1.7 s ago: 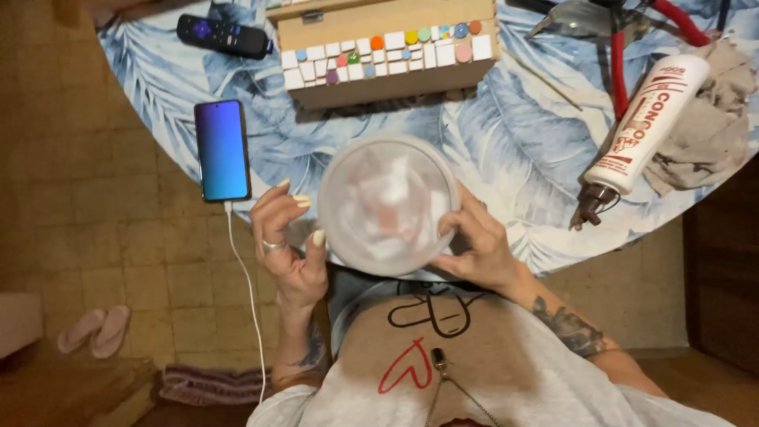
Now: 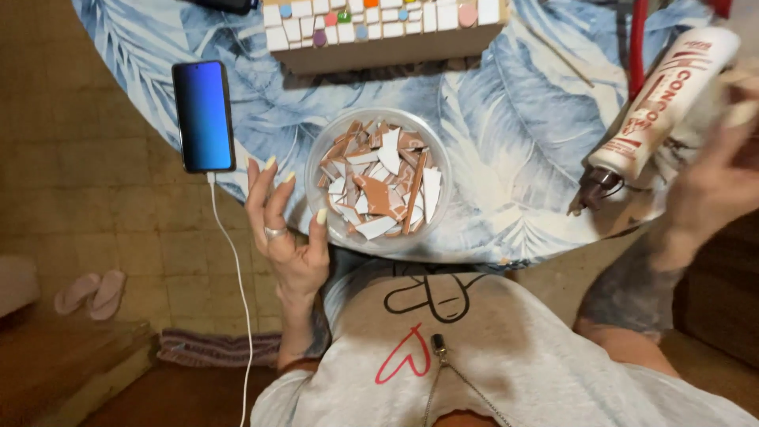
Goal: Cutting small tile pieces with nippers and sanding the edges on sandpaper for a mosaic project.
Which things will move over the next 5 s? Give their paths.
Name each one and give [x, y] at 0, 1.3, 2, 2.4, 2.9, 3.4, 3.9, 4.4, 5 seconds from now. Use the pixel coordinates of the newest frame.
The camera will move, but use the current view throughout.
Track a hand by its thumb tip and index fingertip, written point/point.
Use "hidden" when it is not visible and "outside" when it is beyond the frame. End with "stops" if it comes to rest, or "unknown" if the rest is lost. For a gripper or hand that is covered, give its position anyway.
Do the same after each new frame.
clear tub of tile shards: [379, 180] [379, 180] [379, 180] [379, 180] [379, 180] [379, 180] [379, 180] [376, 179] [331, 170]
white glue bottle: [662, 104] [662, 104] [662, 104] [662, 104] [662, 104] [662, 104] [663, 89] [727, 100] outside
long white and terracotta tile strip: [414, 193] [389, 214] [397, 169] [409, 171] [414, 166] [417, 181] [309, 216] [295, 184] [247, 168]
left hand: [314, 214]/[293, 182] [320, 211]/[314, 184] [374, 183]/[379, 153] [374, 175]/[380, 157] [372, 175]/[378, 151] [389, 191]/[376, 145] [285, 217]/[302, 206] [313, 192]/[302, 195] [260, 176]/[252, 182]

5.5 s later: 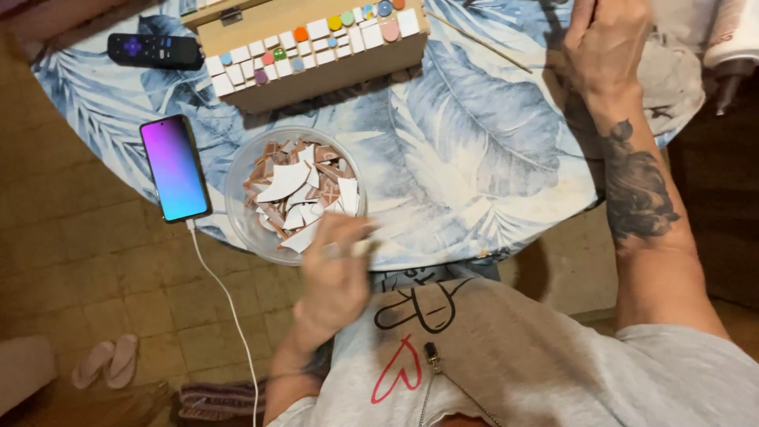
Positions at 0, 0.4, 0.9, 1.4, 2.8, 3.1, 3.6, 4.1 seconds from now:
long white and terracotta tile strip: [362, 241] [473, 155] [448, 165] [452, 71] [419, 30] stops
red-handled tile nippers: [603, 29] [644, 27] [483, 111] [494, 88] stops
left hand: [356, 242]/[368, 230] [458, 162]/[471, 148] [451, 181]/[445, 170] [442, 75]/[434, 53] [379, 57]/outside [385, 49]/outside [387, 47]/outside [405, 74]/[419, 54]

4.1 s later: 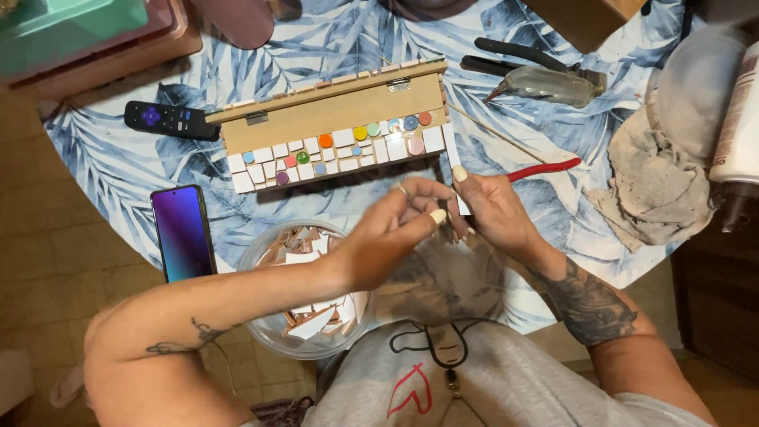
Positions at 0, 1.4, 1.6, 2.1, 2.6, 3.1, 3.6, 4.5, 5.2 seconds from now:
long white and terracotta tile strip: [455, 167] [474, 209] [460, 227] [447, 255] [450, 257] [447, 250] [446, 250] [437, 234] [389, 193]
red-handled tile nippers: [515, 177] [515, 177] [515, 177] [520, 189] [515, 215] [514, 214] [512, 215] [511, 203] [611, 204]
left hand: [440, 221]/[453, 195] [480, 224]/[477, 213] [479, 257]/[477, 242] [464, 299]/[463, 302] [464, 296]/[464, 302] [464, 287]/[459, 292] [464, 286]/[458, 289] [451, 259]/[451, 271] [494, 260]/[500, 237]
right hand: [449, 170]/[446, 227] [474, 244]/[456, 283] [480, 296]/[494, 241] [546, 235]/[570, 198] [561, 265]/[549, 226] [561, 263]/[544, 219] [561, 261]/[542, 222] [547, 242]/[562, 242] [584, 263]/[567, 240]

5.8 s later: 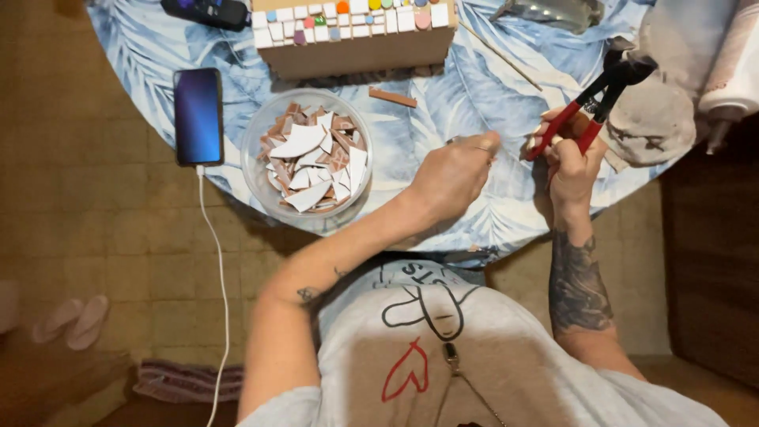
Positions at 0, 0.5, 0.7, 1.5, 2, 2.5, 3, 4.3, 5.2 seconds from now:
red-handled tile nippers: [591, 104] [621, 103] [619, 102] [616, 101] [574, 147] [556, 159] [554, 159] [554, 164] [558, 169]
small white tile piece: hidden [462, 92] [458, 85] [457, 95] [508, 120] [511, 130] [509, 132] [508, 136] [513, 145]
left hand: [486, 164]/[494, 150] [452, 96]/[455, 82] [449, 100]/[448, 81] [444, 106]/[454, 90] [497, 120]/[502, 109] [501, 130]/[508, 119] [499, 131]/[506, 121] [505, 131]/[503, 150] [510, 139]/[507, 158]
right hand: [553, 144]/[546, 116] [565, 135]/[561, 108] [566, 136]/[561, 108] [565, 136]/[556, 110] [577, 171]/[580, 143] [580, 186]/[574, 149] [581, 185]/[573, 145] [579, 190]/[571, 156] [584, 188]/[575, 169]

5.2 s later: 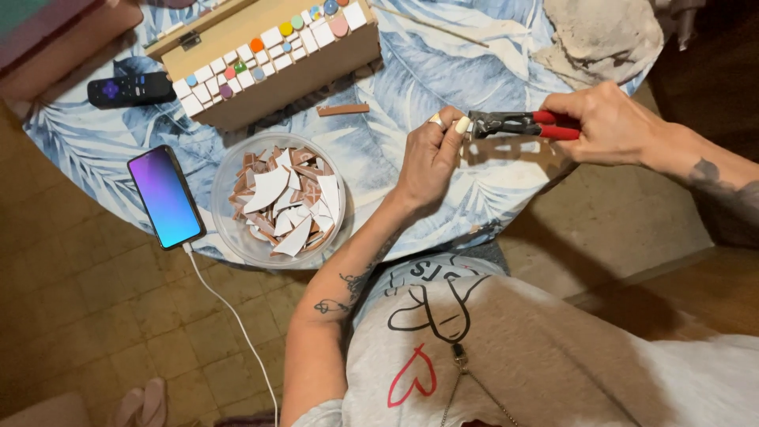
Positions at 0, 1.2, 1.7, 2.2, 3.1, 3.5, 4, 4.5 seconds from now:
red-handled tile nippers: [528, 123] [654, 170] [623, 109] [515, 85] [525, 87] [486, 90] [556, 106] [550, 124]
small white tile piece: [467, 125] [508, 196] [462, 116] [459, 93] [471, 107] [450, 115] [482, 104] [498, 115]
left hand: [461, 121]/[468, 139] [494, 184]/[496, 186] [454, 120]/[473, 125] [451, 93]/[468, 85] [465, 107]/[467, 127] [445, 103]/[448, 124] [478, 100]/[467, 123] [493, 108]/[479, 126]
right hand: [559, 134]/[544, 117] [597, 204]/[572, 171] [562, 146]/[557, 122] [451, 109]/[486, 87] [477, 123]/[496, 105] [488, 117]/[490, 106] [592, 132]/[569, 99] [593, 148]/[564, 109]

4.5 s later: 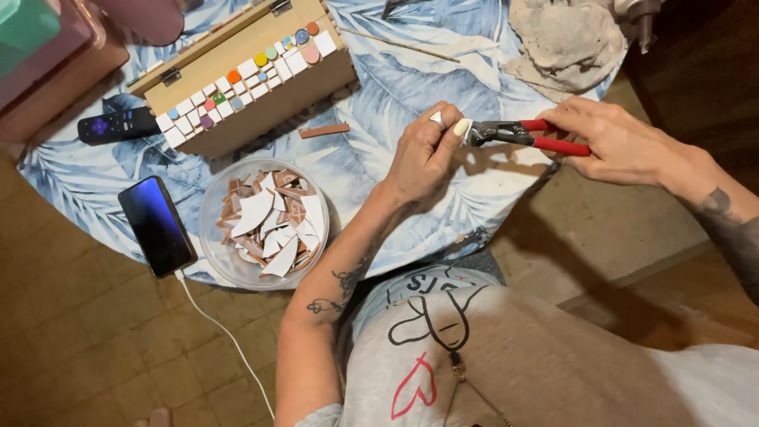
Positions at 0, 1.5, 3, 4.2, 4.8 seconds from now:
red-handled tile nippers: [524, 134] [522, 136] [517, 131] [509, 138] [510, 134]
small white tile piece: [467, 130] [460, 132] [462, 138] [445, 135] [440, 135]
left hand: [461, 124]/[451, 142] [453, 130]/[452, 144] [453, 140]/[465, 152] [436, 132]/[434, 153] [431, 133]/[426, 157]
right hand: [567, 154]/[535, 120] [567, 160]/[560, 137] [458, 142]/[483, 119] [542, 160]/[525, 129] [550, 157]/[530, 124]

